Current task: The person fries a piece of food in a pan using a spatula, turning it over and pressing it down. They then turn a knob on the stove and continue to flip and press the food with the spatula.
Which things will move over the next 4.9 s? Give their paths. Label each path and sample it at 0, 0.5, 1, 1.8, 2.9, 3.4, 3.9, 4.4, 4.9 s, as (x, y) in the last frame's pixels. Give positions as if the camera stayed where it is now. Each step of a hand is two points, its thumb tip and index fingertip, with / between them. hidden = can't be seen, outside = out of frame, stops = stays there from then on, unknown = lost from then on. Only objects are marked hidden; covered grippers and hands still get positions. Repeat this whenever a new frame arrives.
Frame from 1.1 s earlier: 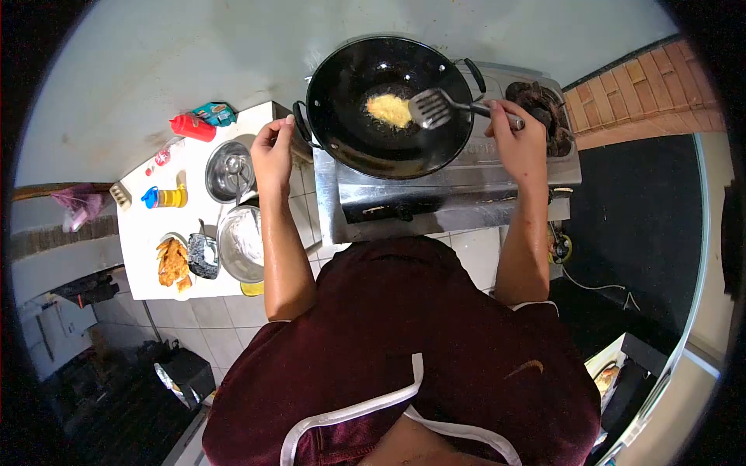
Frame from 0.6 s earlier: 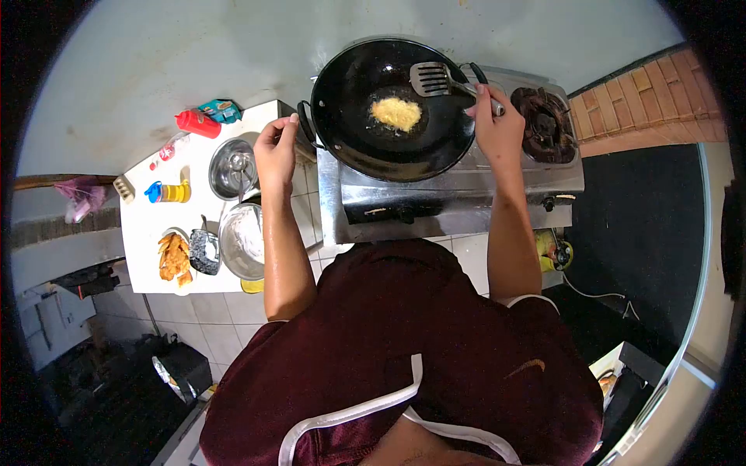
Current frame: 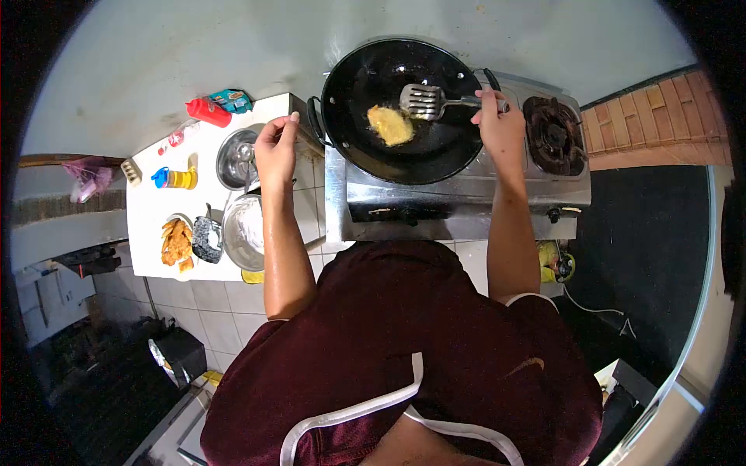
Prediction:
slotted metal spatula: (445, 101) (455, 97) (438, 100) (450, 89) (449, 103) (452, 106) (453, 109) (440, 110) (427, 106)
golden battered fritter: (390, 125) (397, 129) (394, 110) (396, 118) (394, 123) (396, 121) (391, 115) (393, 115) (379, 109)
left hand: (295, 113)/(296, 118) (299, 114)/(299, 118) (299, 112)/(299, 117) (301, 111)/(300, 117) (287, 115)/(290, 122) (288, 116)/(291, 123) (287, 116)/(291, 123) (289, 115)/(294, 123) (273, 115)/(280, 122)
right hand: (485, 87)/(477, 95) (491, 83)/(484, 91) (467, 95)/(465, 101) (483, 99)/(478, 98) (478, 66)/(479, 74) (474, 61)/(479, 72) (475, 65)/(485, 80) (474, 75)/(471, 88) (458, 67)/(456, 81)

